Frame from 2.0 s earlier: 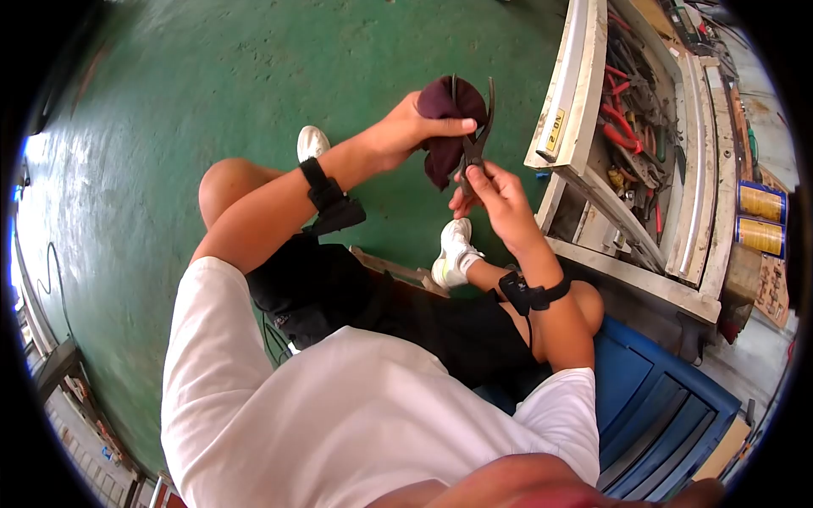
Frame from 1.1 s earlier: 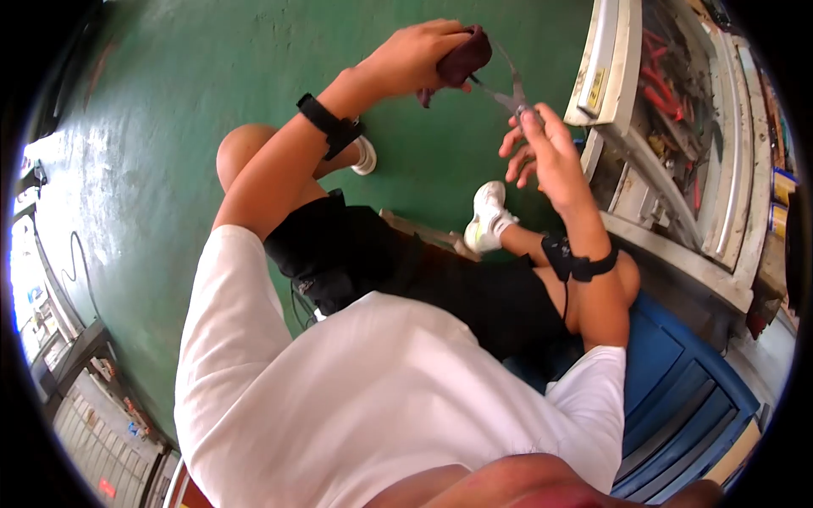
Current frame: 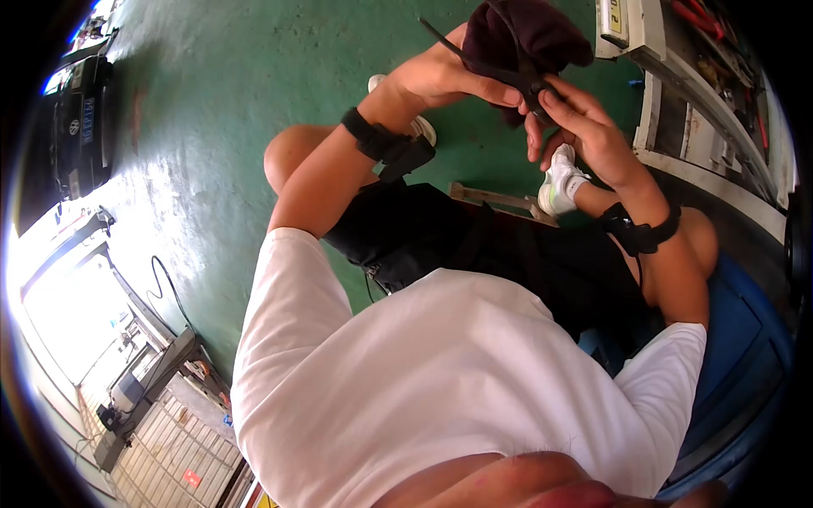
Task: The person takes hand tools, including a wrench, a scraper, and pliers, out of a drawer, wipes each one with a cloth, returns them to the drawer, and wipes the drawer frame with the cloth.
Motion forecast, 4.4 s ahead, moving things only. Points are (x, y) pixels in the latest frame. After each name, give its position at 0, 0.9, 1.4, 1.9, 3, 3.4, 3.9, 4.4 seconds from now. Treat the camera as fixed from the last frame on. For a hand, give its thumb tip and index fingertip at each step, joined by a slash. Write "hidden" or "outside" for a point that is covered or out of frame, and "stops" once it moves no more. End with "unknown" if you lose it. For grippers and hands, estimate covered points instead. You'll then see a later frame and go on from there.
dark maroon cloth: (527, 38) (502, 40) (481, 51) (494, 58) outside outside (555, 7) (577, 23)
dark metal pliers: (523, 79) (520, 97) (525, 90) (518, 127) (744, 111) (718, 85) (699, 80) (699, 80)
white metal tool drawer: (686, 57) (686, 57) (686, 57) (686, 57) (686, 57) (686, 57) (686, 57) (726, 59)
left hand: (513, 99)/(541, 46) (492, 86)/(513, 39) (424, 99)/(486, 55) (482, 109)/(508, 71) outside outside outside outside
right hand: (546, 86)/(523, 107) (559, 93)/(549, 132) (572, 82)/(557, 121) (549, 104)/(539, 140) unknown

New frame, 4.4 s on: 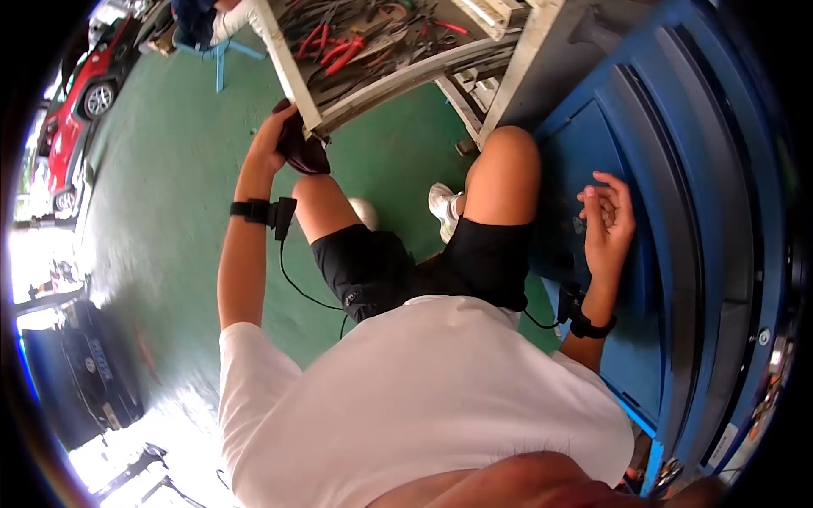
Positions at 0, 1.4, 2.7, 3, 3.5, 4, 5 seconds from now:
dark maroon cloth: (302, 144) (292, 78) (286, 52) (299, 42) (301, 41) (304, 41) (296, 47)
white metal tool drawer: (362, 53) (370, 31) (375, 27) (378, 27) (386, 28) stops
rusty brown-handled tool: hidden hidden hidden hidden (352, 30) (357, 28) (404, 32)
left hand: (297, 104)/(304, 102) (310, 84)/(295, 86) outside (324, 35)/(305, 42) (320, 31)/(309, 40) (323, 31)/(310, 42) (315, 32)/(307, 43)
right hand: (587, 189)/(593, 175) (491, 25)/(475, 33) (393, 43)/(370, 28) (389, 45)/(373, 30) (378, 26)/(360, 14) (384, 22)/(358, 14) (430, 18)/(418, 12)

